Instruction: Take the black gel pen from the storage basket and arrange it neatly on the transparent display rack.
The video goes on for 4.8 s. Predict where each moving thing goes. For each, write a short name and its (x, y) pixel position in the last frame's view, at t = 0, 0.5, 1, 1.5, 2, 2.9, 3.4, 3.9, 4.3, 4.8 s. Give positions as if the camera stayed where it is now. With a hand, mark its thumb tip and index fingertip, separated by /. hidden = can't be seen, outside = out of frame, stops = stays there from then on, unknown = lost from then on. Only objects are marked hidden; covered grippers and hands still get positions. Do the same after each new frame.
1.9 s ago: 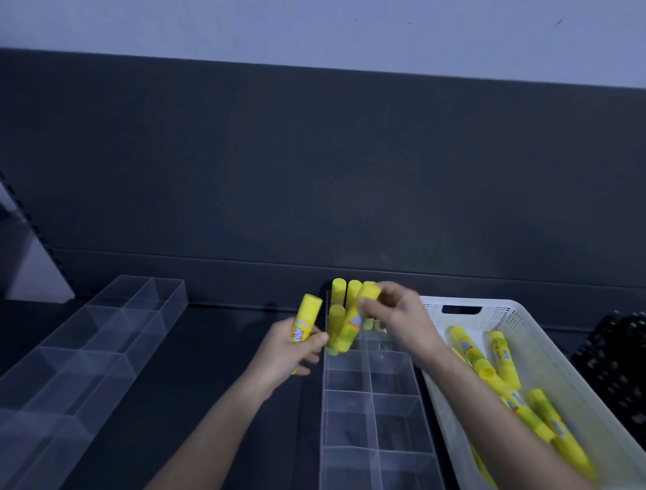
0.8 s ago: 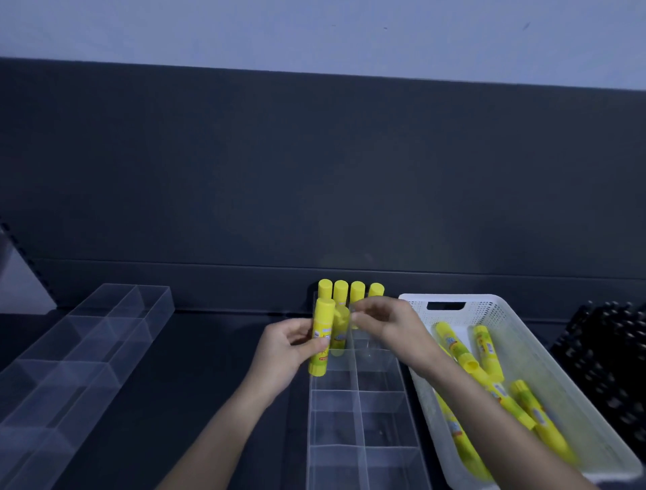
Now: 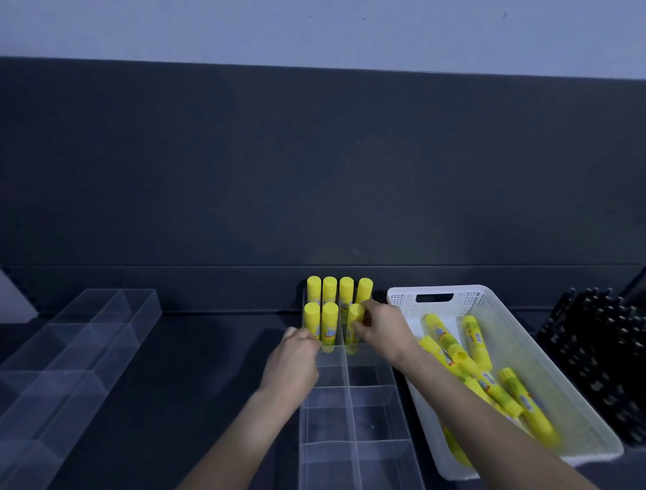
yellow glue stick: hidden hidden hidden (472, 321) (497, 307) (372, 325) (369, 326) (370, 319) stops
yellow glue stick: hidden hidden hidden (460, 323) (457, 301) (301, 356) (309, 349) (316, 341) (335, 337) (312, 361)
yellow glue stick: hidden hidden hidden (440, 332) (433, 306) (283, 354) (290, 353) (296, 353) (258, 376) (261, 376)
left hand: (302, 348)/(321, 335) (387, 328)/(398, 318) (454, 341)/(430, 336) (455, 323)/(460, 317) (453, 301)/(455, 294) (305, 354)/(305, 341) (314, 348)/(312, 333) (327, 346)/(319, 329) (279, 354)/(280, 345) (274, 372)/(275, 366)
right hand: (354, 318)/(361, 318) (484, 328)/(487, 338) (472, 329)/(466, 338) (457, 330)/(458, 329) (479, 299)/(473, 309) (387, 319)/(377, 301) (377, 319)/(371, 302) (313, 366)/(313, 359) (326, 353)/(328, 341) (310, 361)/(319, 343)

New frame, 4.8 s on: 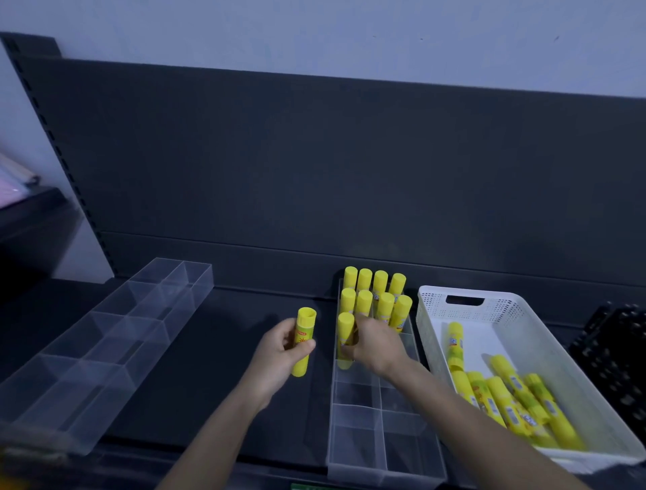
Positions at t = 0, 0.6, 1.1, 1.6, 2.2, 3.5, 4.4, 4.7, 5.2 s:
yellow glue stick: (303, 341) (305, 338) (379, 340) (364, 345) stops
yellow glue stick: hidden hidden hidden hidden hidden (511, 371) (415, 339) (387, 346) (387, 346)
yellow glue stick: hidden hidden hidden hidden hidden (491, 363) (350, 363) (333, 365) (342, 361)
yellow glue stick: hidden hidden hidden hidden hidden (498, 344) (338, 365) (315, 367) (326, 362)
left hand: (314, 340)/(316, 334) (315, 340)/(310, 333) (362, 362)/(358, 348) (340, 357)/(345, 353) (353, 351)/(351, 364) (499, 370)/(491, 357) (361, 364)/(358, 346) (344, 371)/(339, 349) (351, 364)/(348, 342)
right hand: (343, 339)/(352, 326) (350, 345)/(354, 320) (389, 326)/(390, 326) (360, 336)/(363, 325) (428, 341)/(426, 321) (508, 380)/(501, 369) (420, 345)/(414, 331) (391, 350)/(390, 322) (385, 349)/(390, 323)

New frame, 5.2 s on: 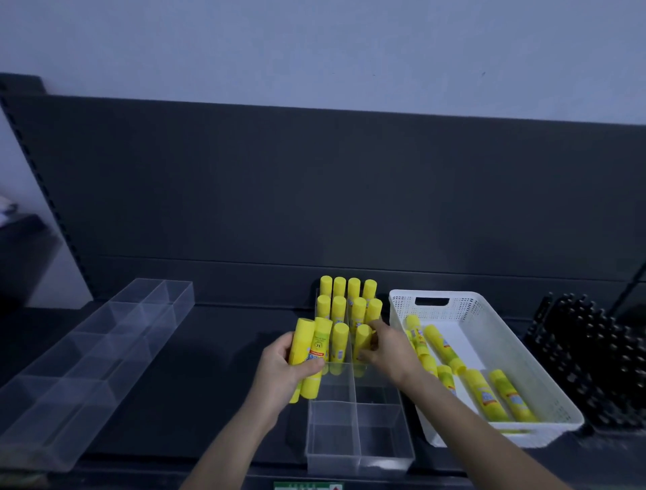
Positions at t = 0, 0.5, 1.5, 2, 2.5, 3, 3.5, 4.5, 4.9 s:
yellow glue stick: (316, 358) (361, 354) (377, 347) (378, 335) stops
yellow glue stick: (300, 357) (338, 354) (316, 355) (316, 360) (336, 364) (324, 373) stops
yellow glue stick: hidden hidden hidden hidden hidden hidden hidden (490, 378) (509, 350)
yellow glue stick: hidden hidden hidden hidden hidden hidden hidden (462, 366) (457, 347)
left hand: (325, 361)/(321, 340) (362, 359)/(360, 337) (325, 358)/(325, 343) (326, 367)/(325, 345) (318, 400)/(304, 353) (321, 396)/(320, 366) (398, 361)/(398, 350) (477, 366)/(468, 354) (462, 345)/(463, 336)
right hand: (359, 349)/(363, 325) (360, 332)/(358, 332) (380, 352)/(378, 328) (380, 324)/(381, 315) (330, 351)/(335, 347) (317, 367)/(323, 364) (467, 358)/(464, 340) (481, 374)/(489, 369) (501, 324)/(490, 325)

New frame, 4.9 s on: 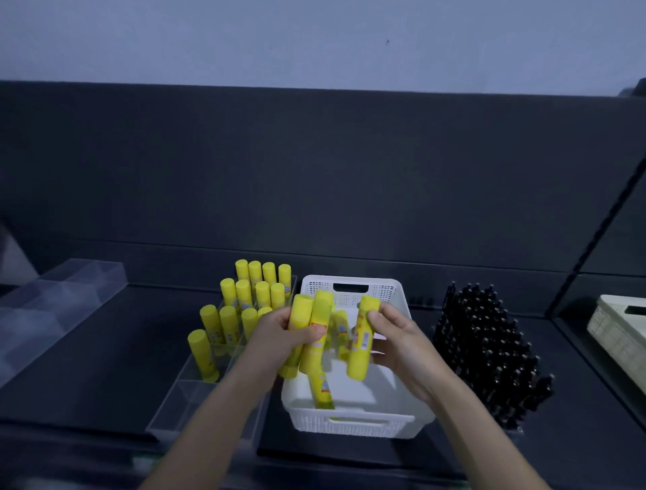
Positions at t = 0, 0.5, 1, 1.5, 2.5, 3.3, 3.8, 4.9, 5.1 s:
yellow glue stick: (362, 337) (240, 342) (223, 356) (219, 352) stops
yellow glue stick: (317, 332) (167, 351) (132, 358) (153, 360) (236, 357) stops
yellow glue stick: (296, 334) (144, 358) (115, 361) (133, 365) (164, 359) (188, 363) (248, 355) (255, 353) (255, 353)
yellow glue stick: hidden (305, 386) (305, 386) (305, 386) (305, 386) hidden hidden (336, 379) (361, 387)
left hand: (324, 331)/(325, 321) (182, 346)/(176, 338) (149, 355)/(139, 349) (168, 358)/(164, 344) (177, 358)/(184, 338) (197, 370)/(198, 347) (211, 377)/(214, 383) (303, 340)/(305, 349) (311, 329)/(309, 341)
right hand: (361, 311)/(350, 311) (242, 341)/(245, 334) (218, 356)/(229, 334) (204, 354)/(204, 347) (236, 360)/(250, 342) (215, 338)/(228, 331) (252, 341)/(258, 331) (340, 389)/(358, 394) (358, 388)/(369, 393)

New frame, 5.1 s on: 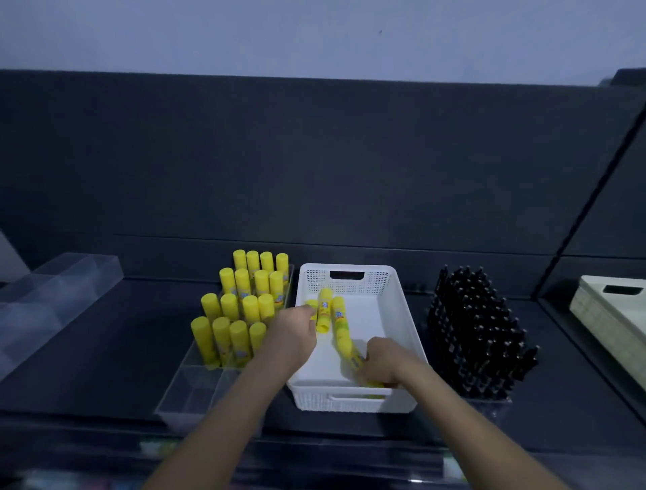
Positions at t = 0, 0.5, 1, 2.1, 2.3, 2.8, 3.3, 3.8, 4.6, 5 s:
yellow glue stick: (360, 366) (377, 315) (379, 312) (232, 344) (192, 366) (189, 381) (183, 381) (177, 380) stops
yellow glue stick: hidden hidden hidden (158, 353) (127, 363) (133, 373) (146, 381) (201, 381) stops
yellow glue stick: hidden hidden hidden (124, 345) (97, 350) (106, 360) (120, 356) (118, 377) (132, 367) (212, 352)
yellow glue stick: hidden (347, 314) (345, 312) (136, 344) (109, 355) (117, 363) (129, 364) (104, 361) (114, 355) (127, 337)
left hand: (311, 313)/(309, 325) (355, 308)/(320, 286) (352, 317)/(344, 305) (161, 358)/(163, 331) (122, 371)/(137, 345) (135, 376)/(136, 354) (140, 391)/(158, 352) (134, 377)/(135, 364) (139, 375)/(147, 361) (152, 346)/(146, 355)
right hand: (357, 368)/(368, 373) (372, 329)/(375, 330) (371, 326)/(373, 321) (215, 358)/(225, 346) (192, 370)/(197, 360) (180, 387)/(199, 364) (148, 352)/(171, 361) (195, 371)/(203, 358) (191, 351)/(206, 335) (222, 319)/(210, 328)

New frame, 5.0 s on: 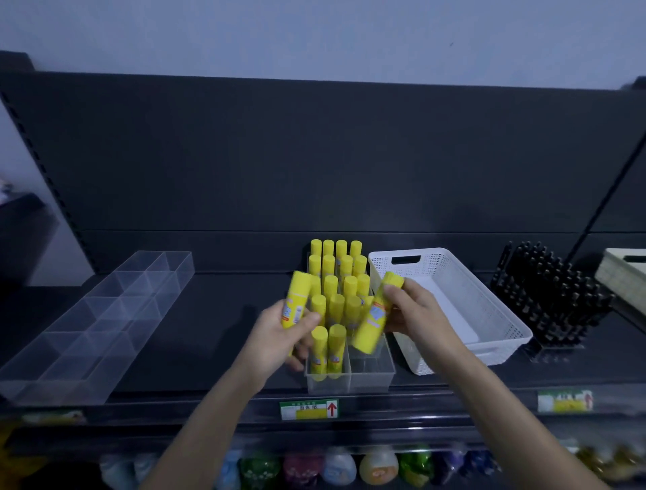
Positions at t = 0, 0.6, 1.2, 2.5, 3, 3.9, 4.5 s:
yellow glue stick: (378, 312) (364, 349) (357, 352) stops
yellow glue stick: (295, 306) (302, 318) (308, 321) (376, 349) (374, 346) (374, 346) hidden
white plastic basket: (442, 308) (442, 308) (442, 308) (442, 308) (442, 308) (463, 301) outside
left hand: (318, 313)/(314, 320) (305, 321)/(307, 312) (315, 334)/(316, 309) (342, 361)/(342, 369) (354, 349)/(355, 354) (429, 312)/(436, 288) outside
right hand: (380, 285)/(373, 292) (365, 350)/(361, 334) (348, 348)/(356, 342) (375, 345)/(376, 329) (396, 335)/(398, 311) (558, 324)/(526, 309) outside

